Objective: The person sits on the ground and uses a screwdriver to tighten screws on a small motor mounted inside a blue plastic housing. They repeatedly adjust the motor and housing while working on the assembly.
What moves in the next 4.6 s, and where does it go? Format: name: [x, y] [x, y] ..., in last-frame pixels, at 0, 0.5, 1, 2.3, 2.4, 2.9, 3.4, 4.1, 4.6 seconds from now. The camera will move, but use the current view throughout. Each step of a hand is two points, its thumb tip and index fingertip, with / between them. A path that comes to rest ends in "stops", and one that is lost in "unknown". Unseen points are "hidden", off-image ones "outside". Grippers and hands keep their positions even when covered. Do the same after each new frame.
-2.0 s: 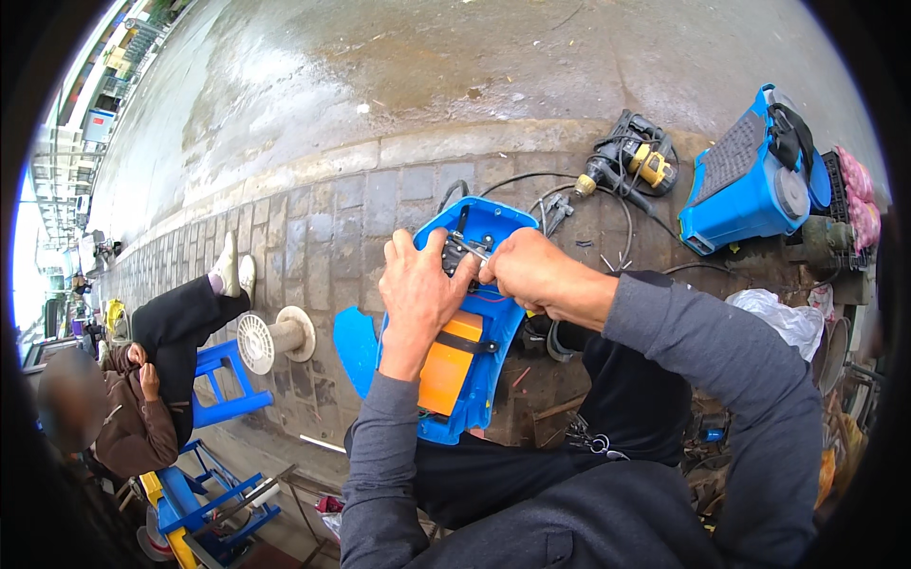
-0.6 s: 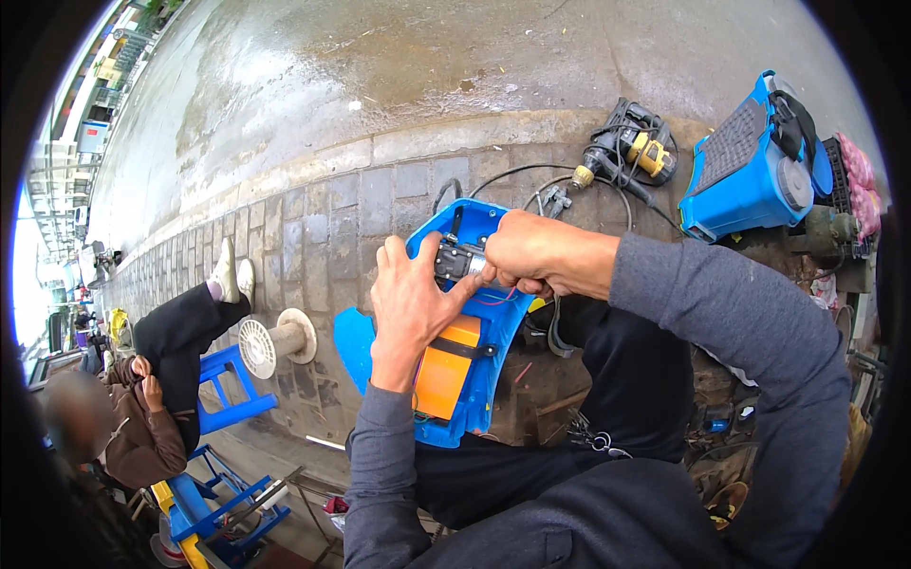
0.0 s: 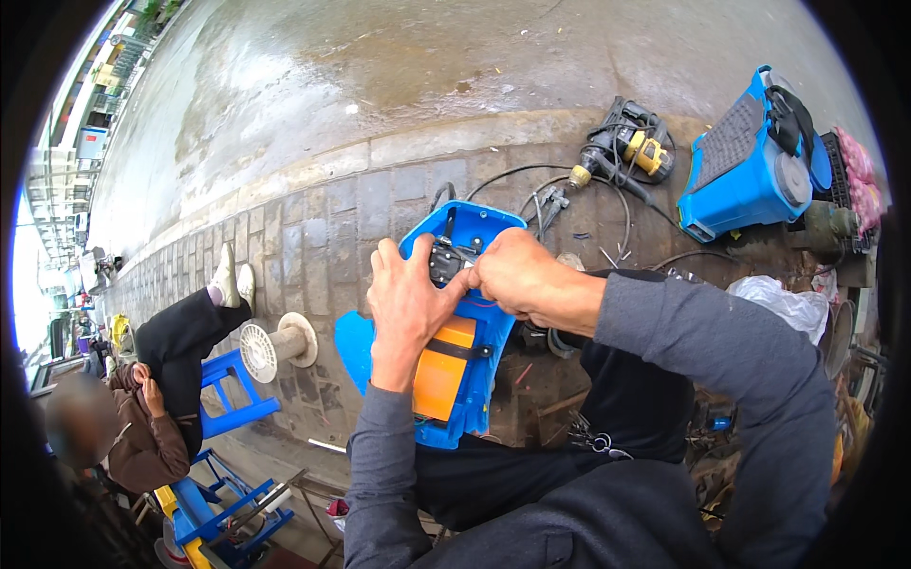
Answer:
small thin screwdriver: [468, 257] [456, 254] [452, 253] [461, 258] [460, 259] [504, 241] [482, 259] [464, 251] [461, 256]
right hand: [480, 271]/[481, 287] [459, 266]/[467, 280] [459, 267]/[460, 286] [471, 272]/[474, 284] [472, 275]/[476, 286] [513, 258]/[509, 273] [493, 276]/[506, 291] [480, 268]/[479, 282] [474, 273]/[467, 286]

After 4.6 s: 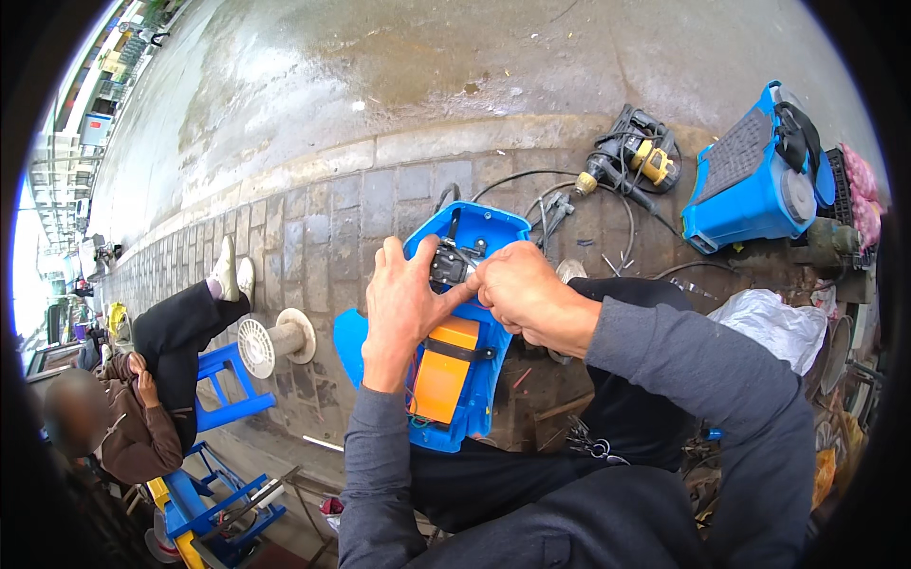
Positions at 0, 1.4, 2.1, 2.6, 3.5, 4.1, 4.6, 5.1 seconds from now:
small thin screwdriver: [468, 260] [481, 264] [482, 261] [503, 239] [466, 211] [459, 205] [470, 194] [614, 184]
left hand: [474, 284]/[430, 243] [465, 290]/[426, 245] [463, 271]/[426, 246] [469, 272]/[435, 240] [469, 277]/[441, 240] [463, 275]/[439, 239] [462, 279]/[435, 241] [431, 292]/[411, 252]
right hand: [480, 278]/[473, 291] [497, 274]/[492, 291] [498, 264]/[491, 284] [518, 250]/[513, 267] [469, 241]/[477, 230] [465, 235]/[479, 232] [470, 214]/[486, 214] [617, 201]/[620, 204]

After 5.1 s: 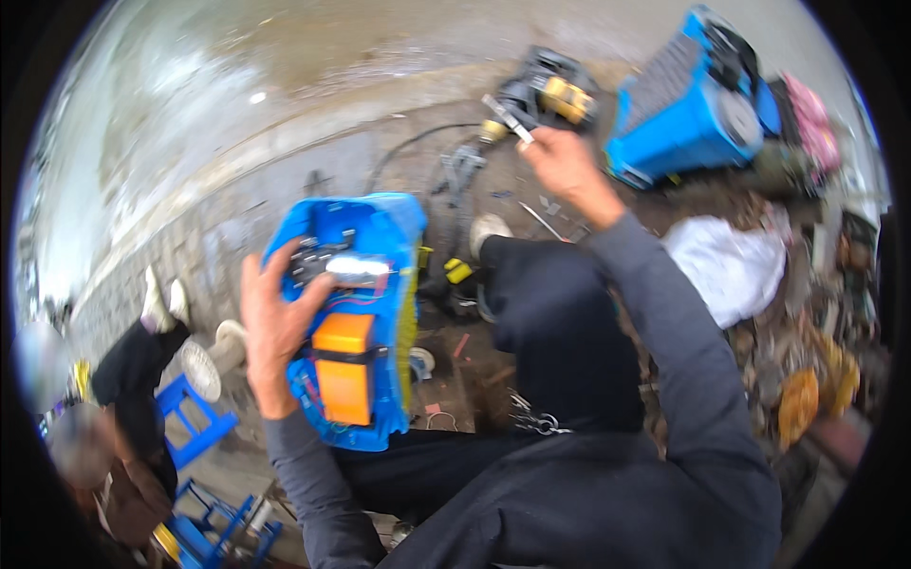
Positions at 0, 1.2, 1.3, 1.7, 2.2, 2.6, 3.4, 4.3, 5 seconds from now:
small thin screwdriver: [515, 127] [589, 260] stops
left hand: [323, 283]/[295, 244] [313, 292]/[286, 254] [312, 292]/[285, 255] [328, 279]/[297, 243] [334, 262]/[303, 231] [341, 260]/[304, 233] [336, 263]/[303, 239] [289, 270]/[273, 246] [318, 288]/[293, 255]
right hand: [520, 144]/[525, 147] [586, 269]/[588, 274] [580, 259]/[581, 264] [420, 206]/[405, 218] [335, 222]/[334, 245] [334, 227]/[330, 238] [323, 225]/[326, 238] [610, 260]/[607, 270] [585, 281]/[591, 278]

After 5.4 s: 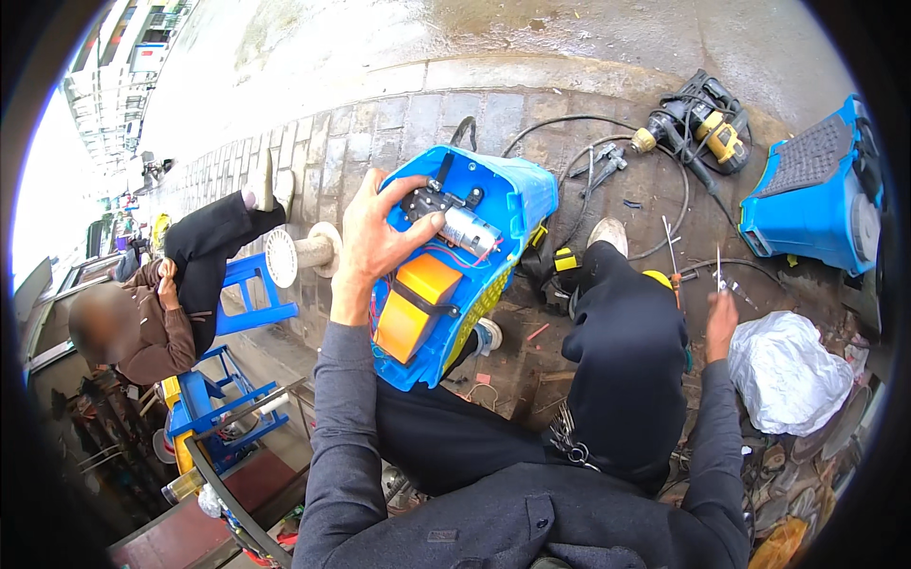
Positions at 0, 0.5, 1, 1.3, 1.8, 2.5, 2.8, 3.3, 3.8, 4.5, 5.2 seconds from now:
blue plastic sprayer housing with motor and orange battery: [444, 263] [440, 268] [441, 268] [441, 268] [439, 270] [440, 271] [439, 270] [439, 269] [437, 269] [455, 248] [456, 262]
small thin screwdriver: [719, 277] [499, 201] [482, 196] [478, 195] [472, 197] [470, 199] [474, 204] [476, 205] [480, 204] [716, 289] hidden
left hand: [440, 220]/[423, 182] [443, 215]/[429, 173] [437, 215]/[426, 173] [436, 216]/[425, 173] [438, 217]/[427, 173] [437, 217]/[426, 174] [437, 216]/[426, 174] [438, 216]/[425, 173] [439, 215]/[425, 174] [410, 204]/[407, 170] [436, 219]/[425, 179]
right hand: [724, 289]/[713, 299] [527, 203]/[541, 198] [512, 210]/[525, 208] [510, 208]/[519, 199] [490, 217]/[510, 201] [488, 218]/[503, 199] [498, 226]/[508, 210] [509, 232]/[514, 219] [506, 215]/[518, 200] [719, 297]/[719, 299] [672, 299]/[681, 298]

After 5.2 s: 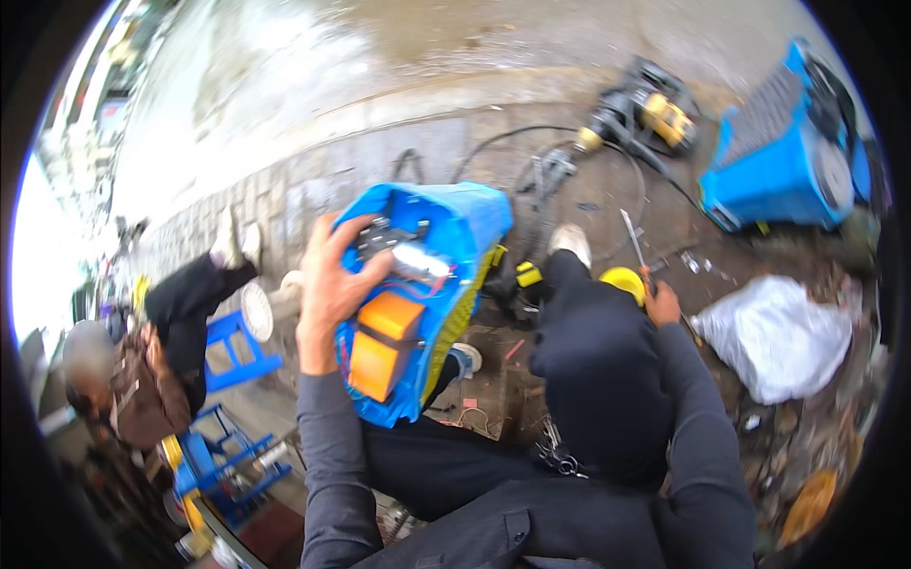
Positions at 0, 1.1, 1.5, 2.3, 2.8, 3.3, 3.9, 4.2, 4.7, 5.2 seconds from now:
long screwdriver with orange and black handle: [643, 267] [438, 342] [436, 343] [436, 339] [433, 338] [433, 329] [438, 321] [432, 325] stops
left hand: [384, 257]/[368, 220] [410, 243]/[384, 203] stops
right hand: [646, 291]/[655, 288] [560, 283]/[562, 252] [559, 287]/[561, 256] [551, 277]/[565, 245] [552, 290]/[573, 247] [559, 266]/[573, 243] [543, 295]/[566, 254] [538, 299]/[563, 257] [546, 284]/[567, 246] [534, 286]/[562, 246]

